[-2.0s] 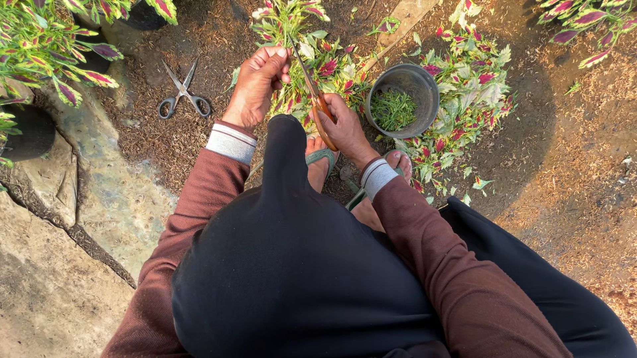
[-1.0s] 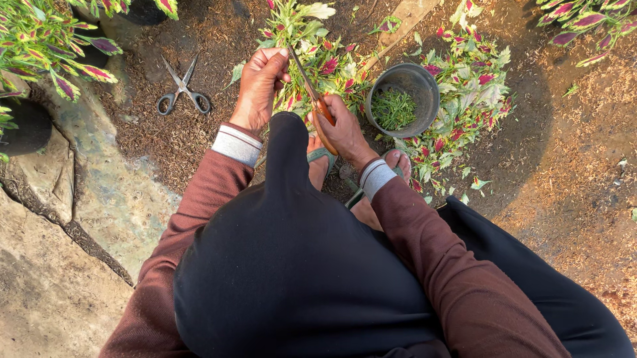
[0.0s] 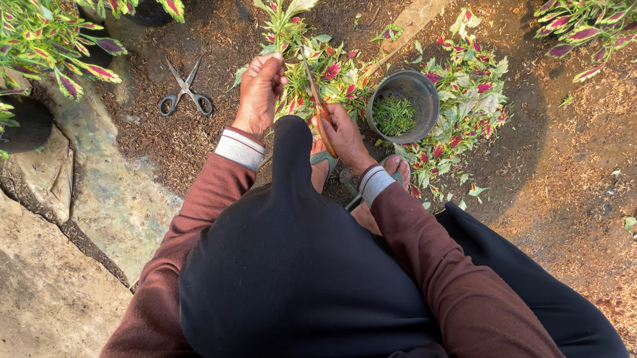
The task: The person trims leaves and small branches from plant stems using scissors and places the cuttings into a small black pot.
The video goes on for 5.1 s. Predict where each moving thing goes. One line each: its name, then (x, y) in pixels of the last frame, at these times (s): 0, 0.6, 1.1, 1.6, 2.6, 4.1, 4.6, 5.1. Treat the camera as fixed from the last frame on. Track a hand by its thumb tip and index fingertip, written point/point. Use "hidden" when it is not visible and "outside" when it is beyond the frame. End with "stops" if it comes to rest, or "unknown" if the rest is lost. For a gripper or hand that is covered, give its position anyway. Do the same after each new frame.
orange-handled scissors: (317, 102) (326, 101) (328, 96) (330, 104) (350, 119) (348, 88) (353, 90) (337, 95)
leafy coleus stem: (281, 26) (299, 41) (289, 34) (313, 41) (362, 71) hidden hidden hidden
left hand: (277, 56)/(277, 62) (291, 72)/(285, 74) (283, 63)/(280, 67) (300, 68)/(301, 73) (350, 85)/(342, 77) (295, 89)/(295, 85) (301, 79)/(295, 80) (292, 57)/(288, 55)
right hand: (314, 118)/(319, 113) (321, 109)/(322, 111) (325, 109)/(329, 113) (326, 117)/(325, 110) (343, 113)/(342, 119) (346, 92)/(341, 101) (352, 96)/(344, 105) (332, 104)/(334, 109)

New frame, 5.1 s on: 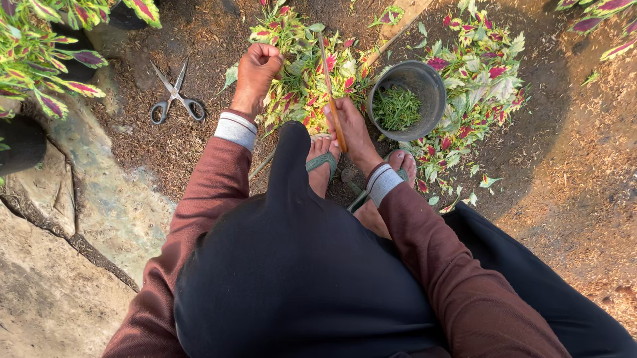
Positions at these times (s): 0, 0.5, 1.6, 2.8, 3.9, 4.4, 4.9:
orange-handled scissors: (331, 97) (307, 105) (312, 92) (318, 100) (329, 62) (444, 61) (464, 53)
small leafy coleus sprig: (292, 55) (273, 22) (288, 32) hidden hidden hidden hidden
left hand: (282, 57)/(277, 55) (271, 48)/(272, 48) (289, 61)/(288, 61) (285, 64)/(286, 64) (301, 83)/(303, 80) (330, 86)/(333, 79) (316, 90)/(316, 85)
right hand: (327, 108)/(329, 113) (306, 124)/(310, 113) (309, 106)/(314, 109) (316, 110)/(318, 106) (325, 73)/(329, 78) (457, 39)/(448, 39) (468, 40)/(450, 47)

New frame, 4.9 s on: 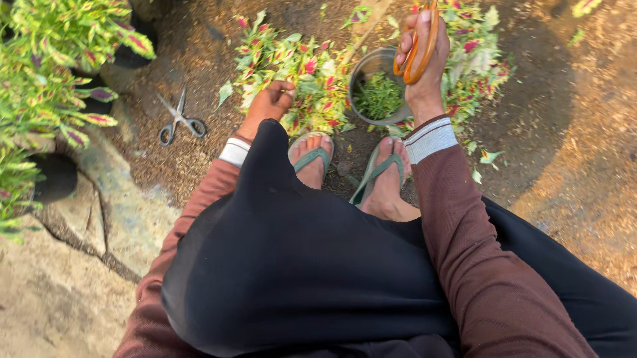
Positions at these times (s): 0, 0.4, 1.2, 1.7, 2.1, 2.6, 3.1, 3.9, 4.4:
orange-handled scissors: (423, 30) (354, 27) (340, 20) (315, 18) outside (388, 152) (341, 59) (311, 81) (325, 87)
coleus sprig with long pink leaves: hidden hidden (242, 38) (209, 10) (126, 10) (14, 3) (150, 3) (246, 11) outside
left hand: (290, 94)/(290, 89) (234, 98)/(235, 94) (235, 47)/(225, 43) (205, 32)/(204, 36) (145, 56)/(142, 58) (97, 110)/(112, 102) (164, 76)/(160, 71) (252, 45)/(252, 49) (247, 32)/(249, 39)
right hand: (423, 17)/(409, 27) (353, 26)/(344, 36) (338, 33)/(331, 42) (315, 32)/(308, 34) (278, 22)/outside (410, 199)/(393, 138) (357, 105)/(337, 38) (315, 109)/(310, 77) (323, 107)/(320, 79)

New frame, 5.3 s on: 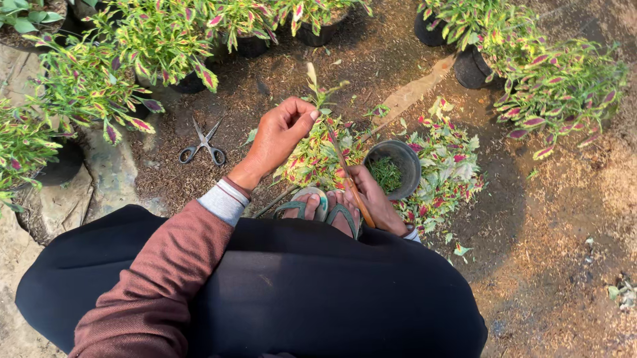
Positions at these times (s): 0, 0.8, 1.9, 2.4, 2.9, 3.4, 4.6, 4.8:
orange-handled scissors: (346, 173) (360, 185) (343, 185) (336, 205) (357, 223) (352, 227) (361, 187) (363, 189)
coleus sprig with long pink leaves: (320, 96) (355, 140) (316, 146) (408, 161) hidden hidden hidden hidden
coleus sprig with pale green leaves: hidden hidden hidden hidden hidden (306, 110) (335, 112) (351, 128)
left hand: (313, 115)/(314, 118) (336, 158)/(335, 159) (303, 153)/(303, 150) (381, 151)/(383, 126) (288, 114)/(292, 113) (299, 121)/(305, 121) (317, 100)/(314, 100) (331, 117)/(330, 117)
right hand: (345, 187)/(342, 175) (359, 202)/(351, 185) (345, 197)/(341, 193) (337, 221)/(344, 218) (353, 234)/(356, 231) (348, 234)/(352, 229) (357, 201)/(365, 186) (358, 202)/(366, 188)

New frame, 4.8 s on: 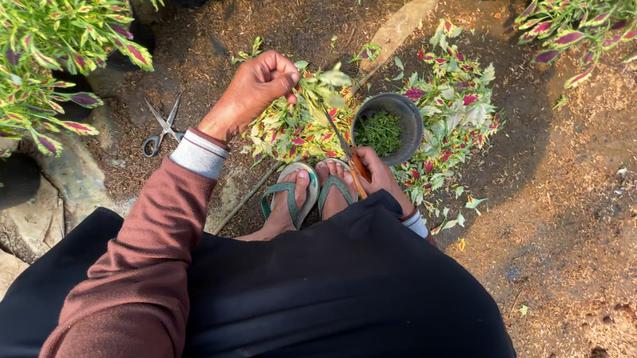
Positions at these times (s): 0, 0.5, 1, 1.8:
coleus sprig with pale green leaves: (321, 87) (333, 105) (303, 95) (317, 119)
left hand: (294, 79)/(292, 78) (309, 107)/(307, 105) (289, 84)/(286, 85) (314, 109)/(308, 105)
right hand: (345, 172)/(353, 152) (346, 166)/(352, 151) (353, 175)/(368, 148) (352, 171)/(368, 143)

